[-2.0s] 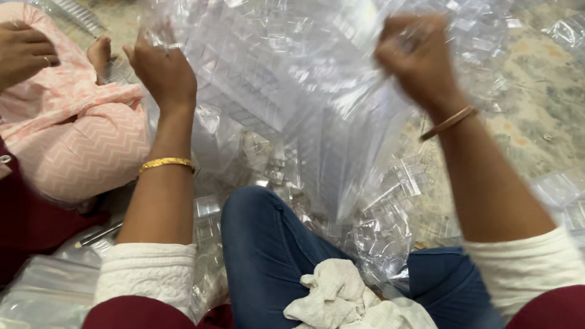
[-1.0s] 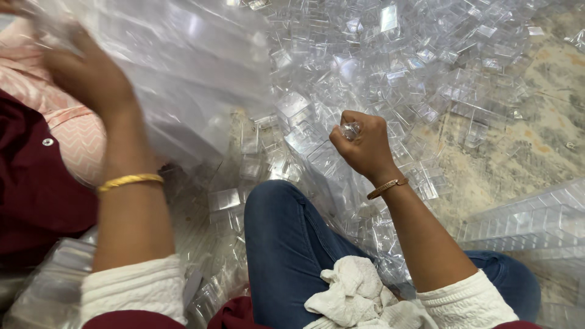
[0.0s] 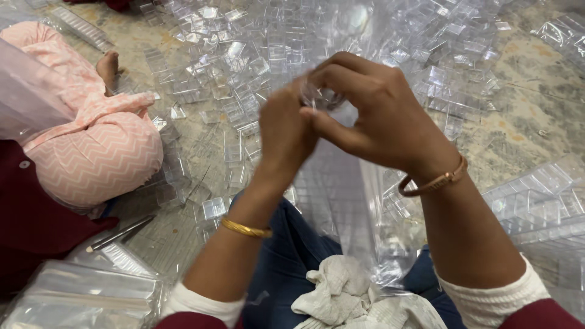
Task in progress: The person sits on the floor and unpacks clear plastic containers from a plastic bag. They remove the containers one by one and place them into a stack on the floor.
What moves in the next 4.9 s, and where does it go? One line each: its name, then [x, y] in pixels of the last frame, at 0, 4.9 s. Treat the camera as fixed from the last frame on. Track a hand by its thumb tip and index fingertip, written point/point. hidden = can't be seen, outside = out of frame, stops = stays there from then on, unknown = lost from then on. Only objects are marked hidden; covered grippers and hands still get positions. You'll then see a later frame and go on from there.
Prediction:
clear plastic bag of stacked containers: [343, 174] [196, 131]
left hand: [323, 96]/[320, 85] [158, 139]/[151, 126]
right hand: [305, 117]/[314, 92] outside/[502, 4]

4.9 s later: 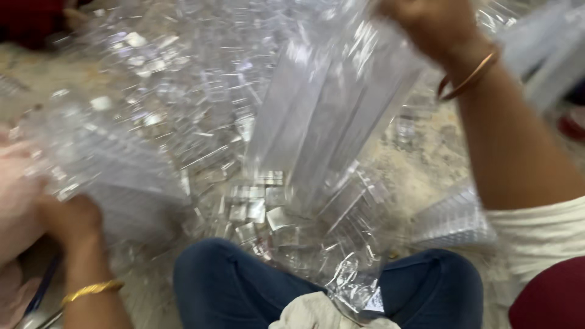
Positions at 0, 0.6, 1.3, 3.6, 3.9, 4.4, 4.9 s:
clear plastic bag of stacked containers: [324, 105] [215, 187] [212, 193] [219, 170] [183, 157] [115, 143] [114, 168]
clear plastic bag of stacked containers: hidden hidden hidden [434, 49] [300, 136] [194, 168] [200, 166]
left hand: [68, 192]/[57, 178] [86, 179]/[73, 167] [66, 187]/[51, 172] [181, 168]/[184, 151] [132, 119]/[129, 116] [60, 111]/[74, 119] [45, 150]/[52, 158]
right hand: [383, 15]/[408, 22] [216, 168]/[218, 160] [212, 182]/[212, 173] outside [336, 37]/[337, 24] [208, 130]/[221, 133] [214, 153]/[226, 149]

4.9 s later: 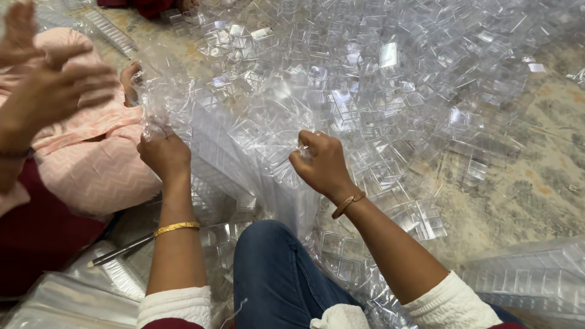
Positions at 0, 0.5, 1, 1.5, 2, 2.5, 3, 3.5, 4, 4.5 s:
clear plastic bag of stacked containers: [203, 142] [206, 145] [137, 71] hidden hidden hidden hidden hidden hidden hidden
clear plastic bag of stacked containers: [279, 160] [276, 167] [274, 166] [295, 163] [383, 161] [295, 136] [250, 165] [204, 121] [196, 127] [219, 147]
left hand: [160, 113]/[160, 120] [161, 121]/[159, 118] [98, 78]/[49, 61] [241, 270]/[207, 227] [292, 198]/[283, 150] [260, 122]/[243, 72] [258, 142]/[242, 119] [169, 66]/[162, 66] [160, 104]/[156, 96] [197, 143]/[189, 130]
right hand: [295, 152]/[306, 150] [290, 160]/[302, 157] [294, 159]/[305, 160] [334, 127]/[345, 131] [464, 83]/[476, 45] [304, 67]/[305, 67] [212, 128]/[221, 115] [276, 233]/[267, 224] [306, 230]/[306, 216] [317, 238]/[316, 216]

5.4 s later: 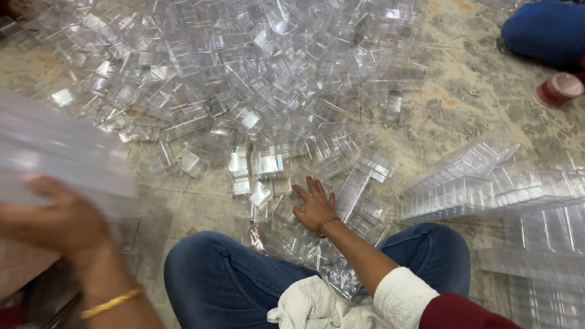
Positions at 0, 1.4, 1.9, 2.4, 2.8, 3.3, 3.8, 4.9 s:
clear plastic bag of stacked containers: hidden [508, 46] [500, 48] [460, 19] [300, 128] [164, 127] [75, 165] [94, 166]
right hand: [295, 209]/[294, 185] [493, 37]/[519, 30] [561, 2]/outside outside [301, 9]/[322, 14] [176, 238]/[159, 185] [188, 283]/[171, 256] [186, 282]/[170, 255]

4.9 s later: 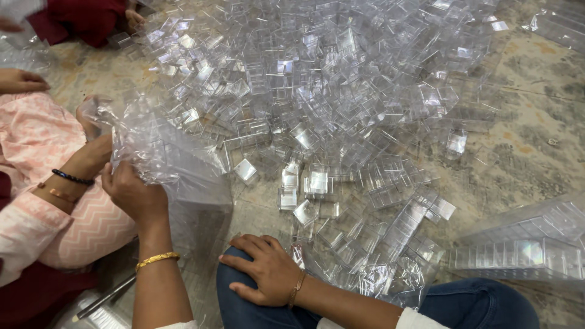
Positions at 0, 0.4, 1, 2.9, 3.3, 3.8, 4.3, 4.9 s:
clear plastic bag of stacked containers: [174, 164] [177, 170] [184, 172] hidden hidden hidden hidden hidden
clear plastic bag of stacked containers: hidden hidden hidden outside outside outside [358, 95] [184, 142]
left hand: [147, 158]/[141, 160] [141, 165]/[139, 152] [152, 170]/[144, 152] [294, 209]/[296, 199] [297, 205]/[297, 198] [306, 201]/[307, 195] [357, 90]/[308, 24] [142, 136]/[137, 117]
right hand: [234, 288]/[223, 259] [237, 286]/[226, 256] [236, 285]/[224, 257] outside outside outside [329, 3]/outside [224, 259]/[216, 233]

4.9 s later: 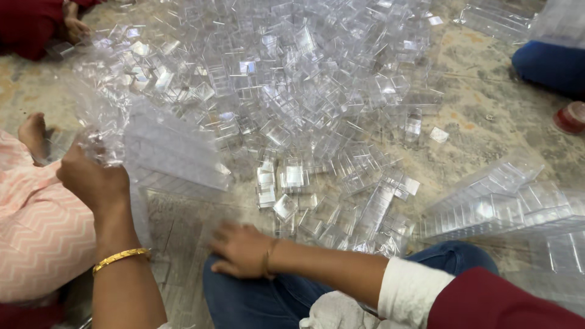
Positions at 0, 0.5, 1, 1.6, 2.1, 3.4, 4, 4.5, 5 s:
clear plastic bag of stacked containers: [155, 146] [157, 120] [137, 170] [152, 175] [156, 179] [159, 179] [152, 179] [157, 176] [156, 174]
clear plastic bag of stacked containers: [562, 23] [562, 23] [562, 23] [562, 23] [562, 23] [527, 54] [534, 39] [462, 71] [299, 187]
left hand: [108, 144]/[101, 124] [83, 127]/[80, 108] [82, 180]/[73, 160] [112, 202]/[107, 174] [105, 206]/[108, 185] [117, 207]/[107, 187] [112, 210]/[103, 192] [107, 199]/[110, 181] [113, 189]/[111, 174]
right hand: [212, 260]/[200, 235] [217, 274]/[208, 258] [218, 273]/[208, 257] [225, 267]/[217, 250] [366, 202]/[373, 182] [518, 49]/[545, 11] [554, 5]/[564, 1] outside/[508, 8] [310, 152]/[303, 155]

